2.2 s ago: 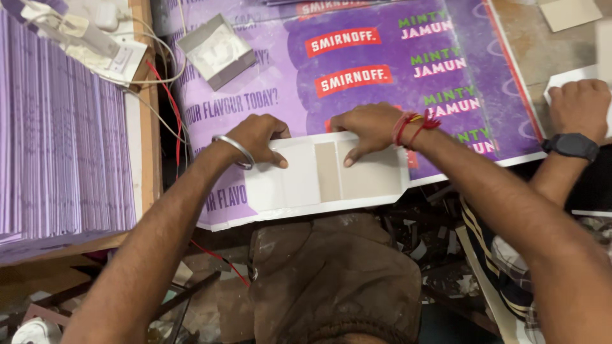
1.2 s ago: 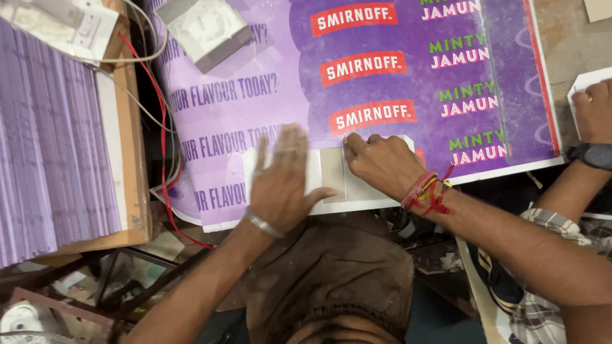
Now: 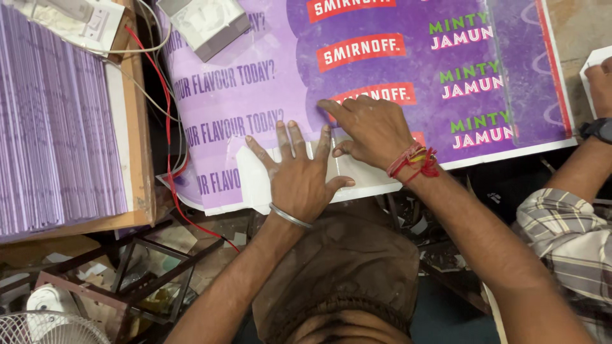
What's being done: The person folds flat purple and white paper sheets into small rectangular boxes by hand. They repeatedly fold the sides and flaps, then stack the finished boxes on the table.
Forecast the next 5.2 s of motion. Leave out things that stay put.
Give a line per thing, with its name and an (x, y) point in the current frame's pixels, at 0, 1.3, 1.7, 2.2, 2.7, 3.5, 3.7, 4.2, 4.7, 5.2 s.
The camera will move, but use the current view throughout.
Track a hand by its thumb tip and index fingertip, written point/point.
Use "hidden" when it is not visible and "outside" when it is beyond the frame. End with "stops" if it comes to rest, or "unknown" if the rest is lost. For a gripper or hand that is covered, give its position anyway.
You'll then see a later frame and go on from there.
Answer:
purple-edged paper box cover with grey and white panels: (327, 167) (300, 145) (313, 162) (326, 155) (323, 160) (319, 164) (330, 165) stops
left hand: (352, 179)/(326, 125) (305, 198)/(288, 191) (297, 150)/(300, 130) (275, 154)/(273, 144) (332, 182)/(294, 147) (359, 194)/(331, 150) (321, 188)/(309, 148) (291, 125)/(266, 79) (313, 191)/(296, 178) (297, 128)/(280, 72)
right hand: (337, 151)/(325, 103) (346, 165)/(341, 131) (343, 143)/(344, 69) (344, 152)/(340, 121) (345, 148)/(333, 132) (357, 148)/(360, 134) (365, 177)/(368, 165) (328, 133)/(318, 103) (330, 133)/(319, 106) (329, 134)/(340, 76)

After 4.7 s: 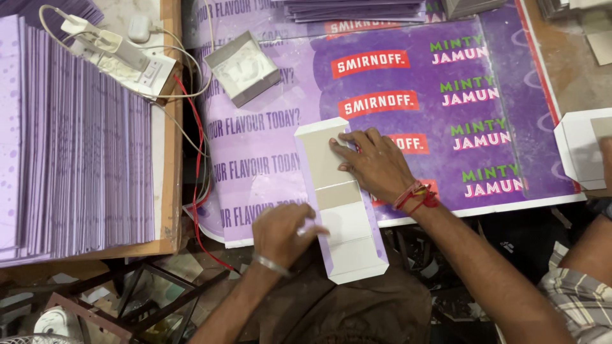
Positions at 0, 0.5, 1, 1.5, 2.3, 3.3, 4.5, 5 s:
left hand: (324, 224)/(308, 210) (312, 163)/(302, 112) (309, 162)/(292, 108) (311, 163)/(307, 119) (310, 158)/(292, 120) (319, 156)/(287, 125) (344, 179)/(314, 134) (338, 256)/(313, 218)
right hand: (342, 169)/(334, 143) (341, 169)/(355, 118) (339, 169)/(353, 122) (340, 171)/(354, 131) (339, 165)/(351, 122) (337, 156)/(358, 117) (343, 147)/(341, 134) (344, 145)/(355, 133)

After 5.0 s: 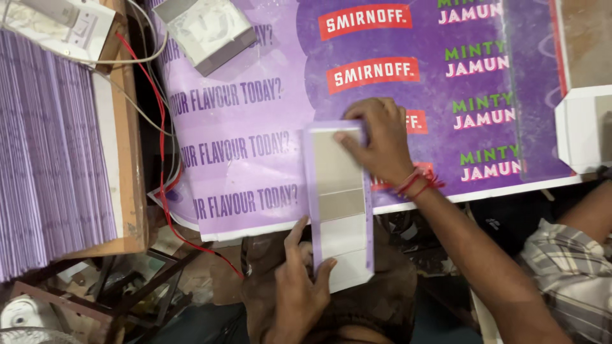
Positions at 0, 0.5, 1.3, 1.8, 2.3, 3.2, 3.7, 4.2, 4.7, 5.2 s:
purple-edged paper box cover with grey and white panels: (340, 205) (348, 182) (338, 189) (337, 184) (334, 183) (343, 190) (343, 193) (339, 193) (339, 185) (348, 203)
left hand: (333, 259)/(305, 218) (355, 202)/(345, 142) (304, 113)/(293, 101) (300, 132)/(296, 95) (298, 127)/(302, 87) (323, 140)/(288, 106) (316, 141)/(308, 116) (339, 154)/(318, 116) (341, 237)/(324, 174) (340, 259)/(326, 236)
right hand: (339, 132)/(351, 117) (364, 250)/(362, 227) (348, 155)/(352, 128) (348, 153)/(370, 106) (345, 155)/(365, 105) (343, 144)/(366, 103) (350, 145)/(356, 113) (347, 139)/(346, 129) (339, 159)/(349, 116) (356, 162)/(366, 124)

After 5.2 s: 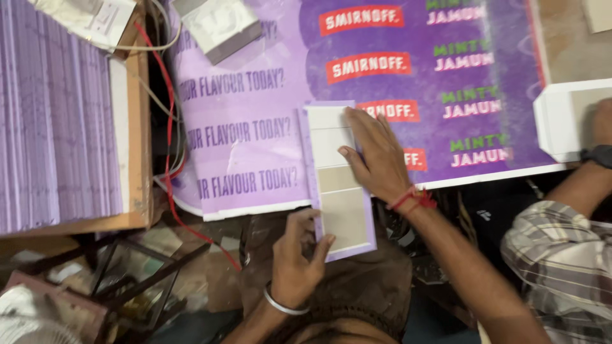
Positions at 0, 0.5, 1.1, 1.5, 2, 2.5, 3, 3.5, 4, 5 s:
purple-edged paper box cover with grey and white panels: (338, 179) (412, 85) (307, 105) (307, 105) (307, 105) (307, 105) (324, 103) (357, 113) (355, 50) outside
left hand: (330, 236)/(317, 213) (312, 140)/(302, 121) (310, 48)/(303, 35) (349, 7)/outside outside outside (330, 132)/(282, 83) (340, 129)/(339, 108) (312, 119)/(300, 109) (310, 109)/(300, 106)
right hand: (344, 146)/(353, 111) (449, 84)/(427, 77) (401, 20)/(416, 1) unknown

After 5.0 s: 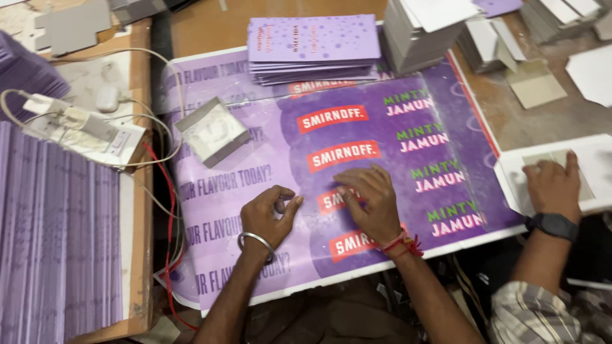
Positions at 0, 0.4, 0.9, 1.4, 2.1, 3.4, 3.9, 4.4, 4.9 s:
purple-edged paper box cover with grey and white panels: (569, 174) (569, 174) (569, 174) (569, 174) (569, 174) (342, 243) (337, 241) (331, 239) (320, 243)
left hand: (300, 199)/(291, 197) (310, 198)/(301, 193) (308, 198)/(299, 195) (306, 198)/(297, 195) (301, 199)/(293, 195) (269, 187)/(264, 182) (297, 210)/(286, 196) (284, 248)/(281, 260) (325, 261)/(294, 240)
right hand: (337, 191)/(334, 182) (337, 210)/(337, 201) (336, 212)/(335, 202) (335, 212)/(334, 202) (330, 214)/(331, 204) (338, 294)/(341, 265) (366, 277)/(358, 265) (366, 270)/(362, 259) (344, 321)/(343, 296)

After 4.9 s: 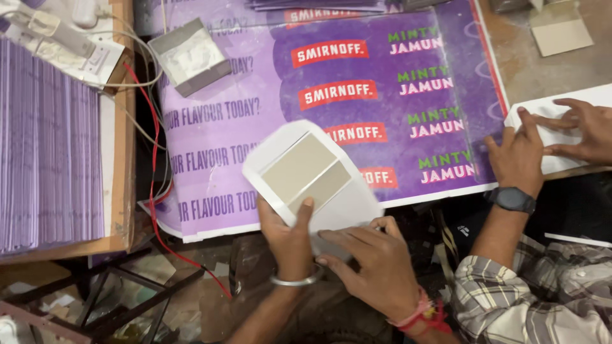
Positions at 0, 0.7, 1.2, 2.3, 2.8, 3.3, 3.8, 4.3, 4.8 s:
purple-edged paper box cover with grey and white panels: (316, 191) (303, 185) (292, 156) (297, 163) (238, 154) (288, 148) (270, 157) (277, 173) (272, 186)
left hand: (313, 198)/(284, 177) (270, 180)/(269, 159) (264, 159)/(259, 152) (336, 229)/(327, 207) (273, 198)/(255, 181) (271, 171)/(261, 153) (316, 183)/(283, 156) (308, 205)/(269, 170) (268, 156)/(250, 99)
right hand: (325, 251)/(326, 228) (322, 168)/(322, 141) (326, 155)/(321, 138) (323, 177)/(325, 141) (298, 189)/(297, 145) (317, 178)/(306, 144) (314, 175)/(307, 154) (314, 191)/(310, 169) (309, 147)/(318, 125)

